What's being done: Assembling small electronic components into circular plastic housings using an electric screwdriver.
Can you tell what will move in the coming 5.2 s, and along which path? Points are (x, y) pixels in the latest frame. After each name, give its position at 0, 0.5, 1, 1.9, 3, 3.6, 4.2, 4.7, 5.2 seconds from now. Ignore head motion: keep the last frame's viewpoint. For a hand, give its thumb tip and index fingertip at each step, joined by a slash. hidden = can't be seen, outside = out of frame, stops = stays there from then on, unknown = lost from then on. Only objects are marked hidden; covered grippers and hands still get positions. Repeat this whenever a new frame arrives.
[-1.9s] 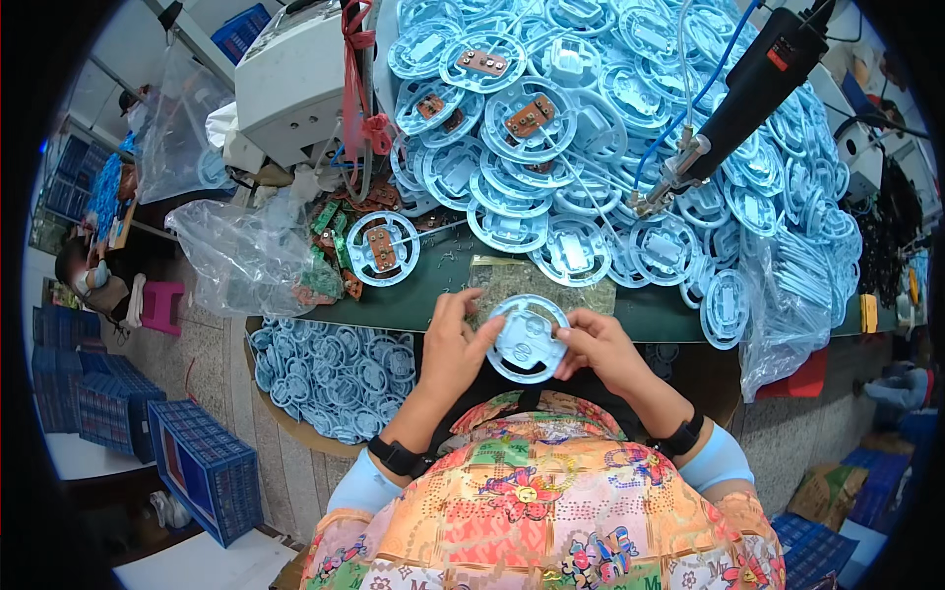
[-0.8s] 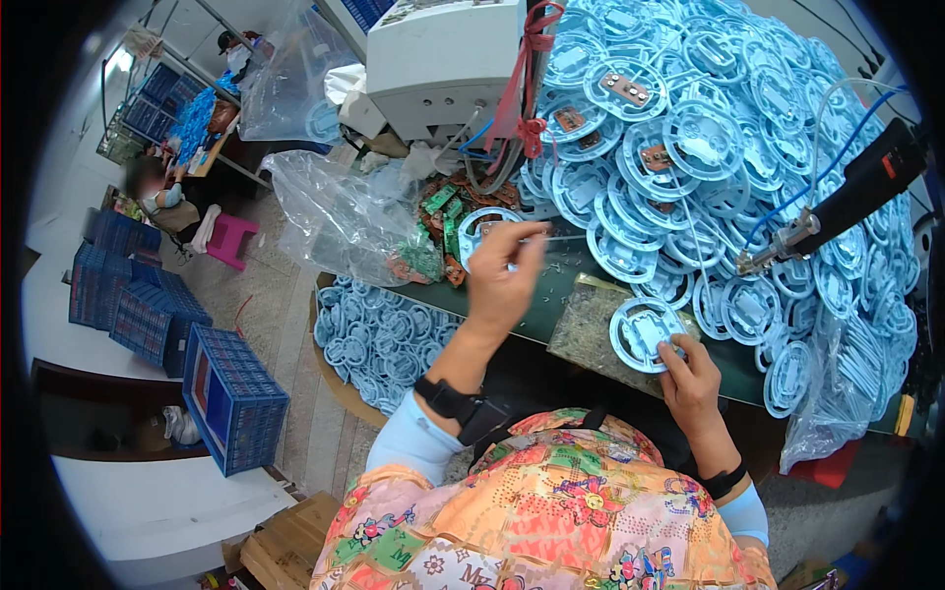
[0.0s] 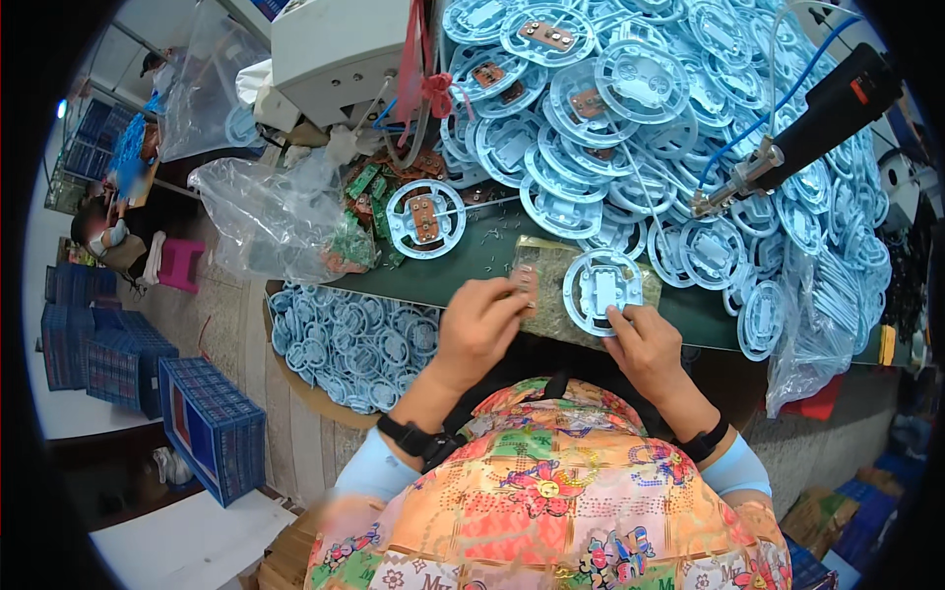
light blue circular plastic housing: (641, 81) (641, 81) (641, 81) (657, 223) (654, 254) stops
light blue circular plastic housing: (604, 292) (607, 294) (604, 289) (604, 285) (594, 282) (593, 283) (599, 281) (581, 296) (572, 304)
small brown and green circuit board: (524, 286) (549, 281) (527, 298) (532, 296) (535, 309) (527, 302) (531, 301) (522, 301) (568, 305)
left hand: (516, 316)/(525, 296) (542, 300)/(531, 285) (504, 282)/(515, 267) (529, 310)/(532, 290) (530, 307)/(527, 298) (524, 307)/(522, 296) (518, 304)/(519, 293) (511, 308)/(516, 294) (563, 311)/(573, 300)
right hand: (612, 341)/(610, 312) (627, 340)/(622, 313) (634, 324)/(628, 302) (661, 281)/(657, 243) (624, 323)/(618, 306) (619, 328)/(614, 307) (611, 335)/(606, 308) (621, 322)/(616, 305) (612, 319)/(604, 299)

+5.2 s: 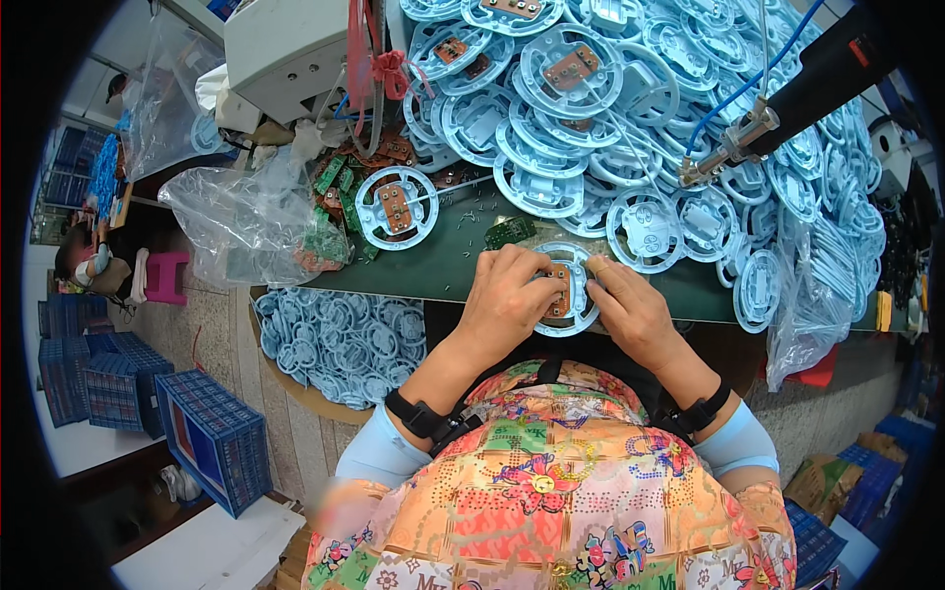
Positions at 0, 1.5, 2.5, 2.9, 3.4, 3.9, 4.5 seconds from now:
thin light blue plastic rod: hidden hidden hidden (664, 301) (644, 298) stops
left hand: (552, 298)/(562, 285) (540, 315)/(549, 283) (569, 339)/(564, 280) (568, 329)/(557, 278) unknown
right hand: (604, 302)/(595, 282) (798, 261)/(803, 247) (805, 261)/(804, 244) (645, 299)/(643, 289) (630, 297)/(626, 290) (623, 299)/(622, 288) (621, 302)/(621, 289)

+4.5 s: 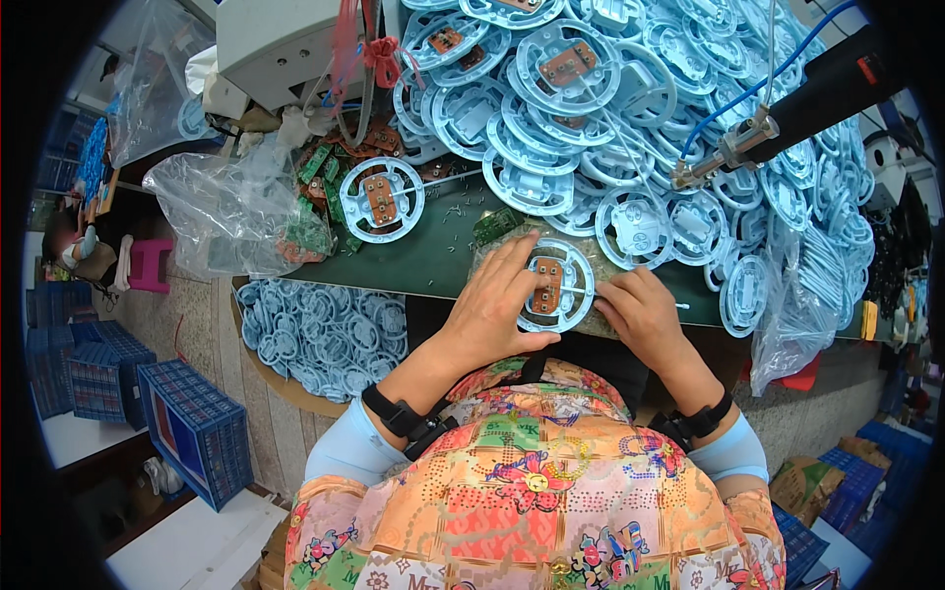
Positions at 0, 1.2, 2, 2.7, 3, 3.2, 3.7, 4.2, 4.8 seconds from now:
light blue circular plastic housing: (552, 285) hidden (552, 285) (555, 286) (553, 284) (552, 285) (556, 286) (552, 283) (559, 266)
small brown and green circuit board: (546, 285) hidden (548, 284) (552, 283) (550, 284) (549, 285) (552, 284) (548, 283) (554, 263)
black electric screwdriver: (815, 97) (820, 168) (829, 185) (809, 195) (841, 160) (808, 123) (767, 104) (762, 112) (805, 190)
right hand: (606, 302)/(606, 289) (801, 146)/(782, 66) (817, 166)/(797, 69) (754, 188)/(762, 113) (821, 122)/(801, 48) (764, 95)/(752, 24) (720, 79)/(714, 20) (703, 99)/(707, 29) (756, 186)/(760, 90)

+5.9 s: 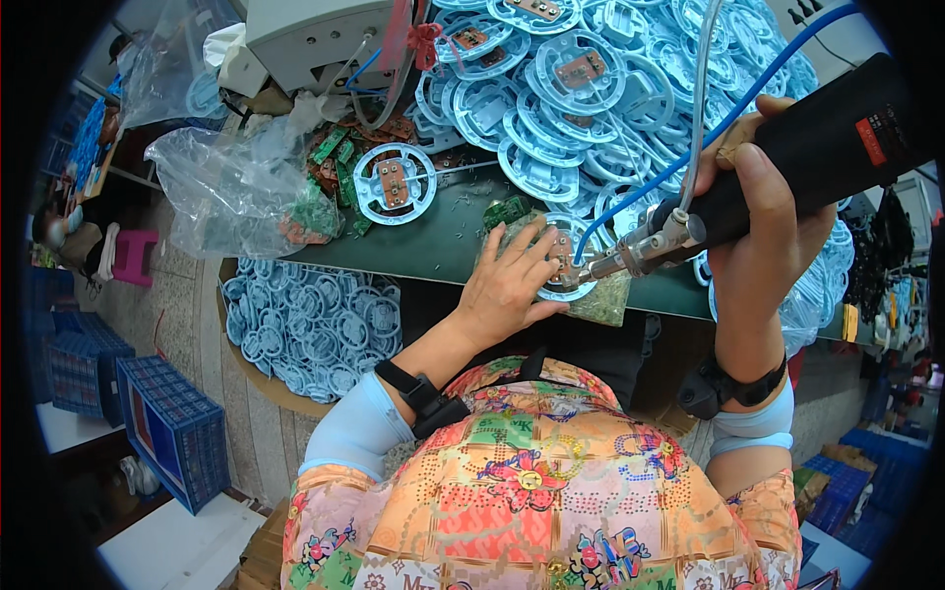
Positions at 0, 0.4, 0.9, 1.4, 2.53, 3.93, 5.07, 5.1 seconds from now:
light blue circular plastic housing: (628, 218) (628, 218) (628, 218) (628, 218) (676, 230) stops
light blue circular plastic housing: (561, 257) (559, 256) (525, 277) (388, 176) (423, 169) stops
small brown and green circuit board: (560, 257) (556, 254) (526, 277) (382, 176) (423, 168) stops
small brown and green circuit board: (506, 211) (506, 211) (506, 211) (506, 211) (550, 272) hidden (524, 276) (526, 275)
thin light blue plastic rod: hidden hidden (604, 298) (451, 166) (475, 167) stops
black electric screwdriver: (783, 162) (794, 174) (821, 129) stops
light blue circular plastic housing: (732, 291) (732, 291) (732, 291) (732, 291) (732, 291) (779, 271) (585, 272) (584, 271)
left hand: (558, 307)/(554, 267) (556, 304)/(555, 264) (493, 296)/(513, 282) (358, 206)/(368, 188) (529, 284)/(544, 262) unknown
right hand: (748, 152)/(754, 90) (722, 168)/(741, 112) (789, 112)/(800, 88) (578, 261)/(576, 236) (673, 276)/(680, 247) (792, 295)/(789, 301) (605, 321)/(601, 301) (602, 321)/(597, 300)

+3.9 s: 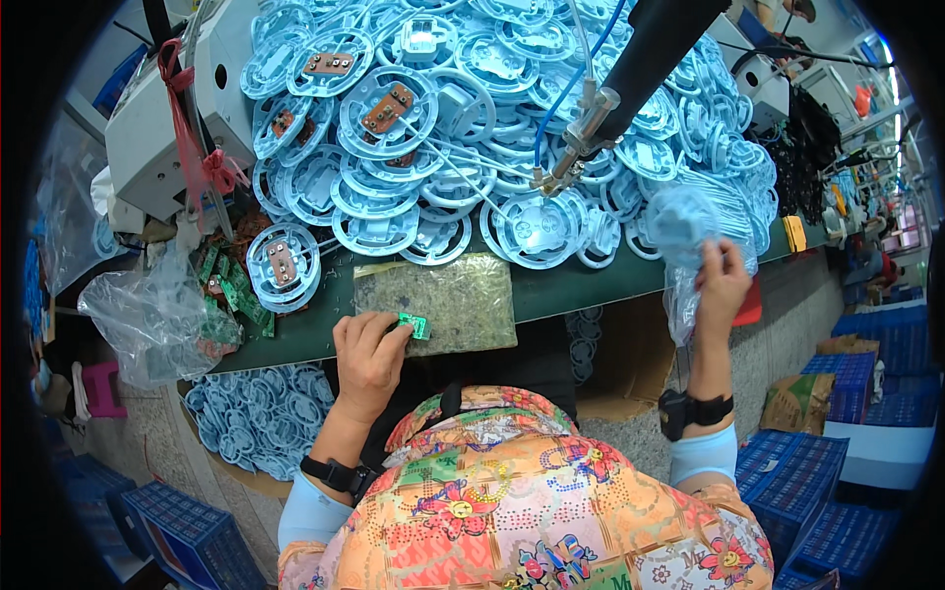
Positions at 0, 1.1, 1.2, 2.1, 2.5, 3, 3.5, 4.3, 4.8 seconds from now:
small brown and green circuit board: hidden (400, 333) (401, 332) (391, 320) (381, 320) (440, 320) stops
light blue circular plastic housing: (681, 224) (443, 310) (442, 309) (451, 302) (436, 314) stops
right hand: (705, 242)/(704, 249) (499, 345)/(483, 330) (497, 346)/(480, 330) (491, 348)/(476, 324) (501, 325)/(485, 307) (491, 338)/(476, 317) (490, 337)/(476, 317) (729, 222)/(727, 212) (676, 249)/(671, 225)

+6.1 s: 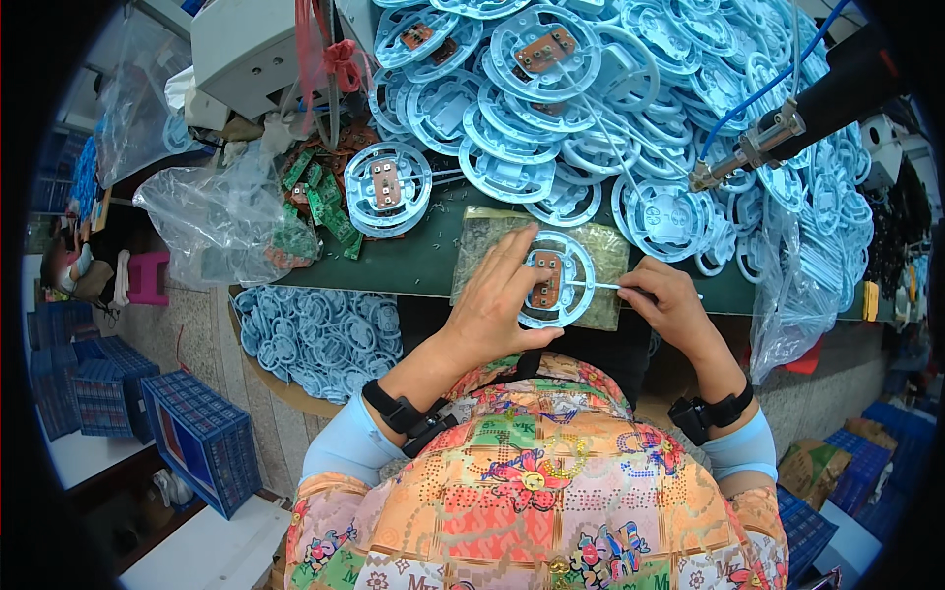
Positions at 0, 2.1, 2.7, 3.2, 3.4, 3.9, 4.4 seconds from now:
black electric screwdriver: (824, 93) (872, 163) (815, 171) (802, 172) (789, 142) (773, 95) (757, 111)
left hand: (551, 329)/(548, 272) (534, 284)/(539, 269) (547, 290)/(546, 275) (544, 290)/(543, 273) (543, 289)/(536, 275) (532, 327)/(541, 291) (531, 334)/(542, 292)
right hand: (622, 295)/(624, 284) (854, 148)/(857, 111) (774, 150)/(773, 58) (706, 172)/(738, 84) (738, 136)/(753, 32) (698, 92)/(708, 7) (641, 112)/(673, 29)

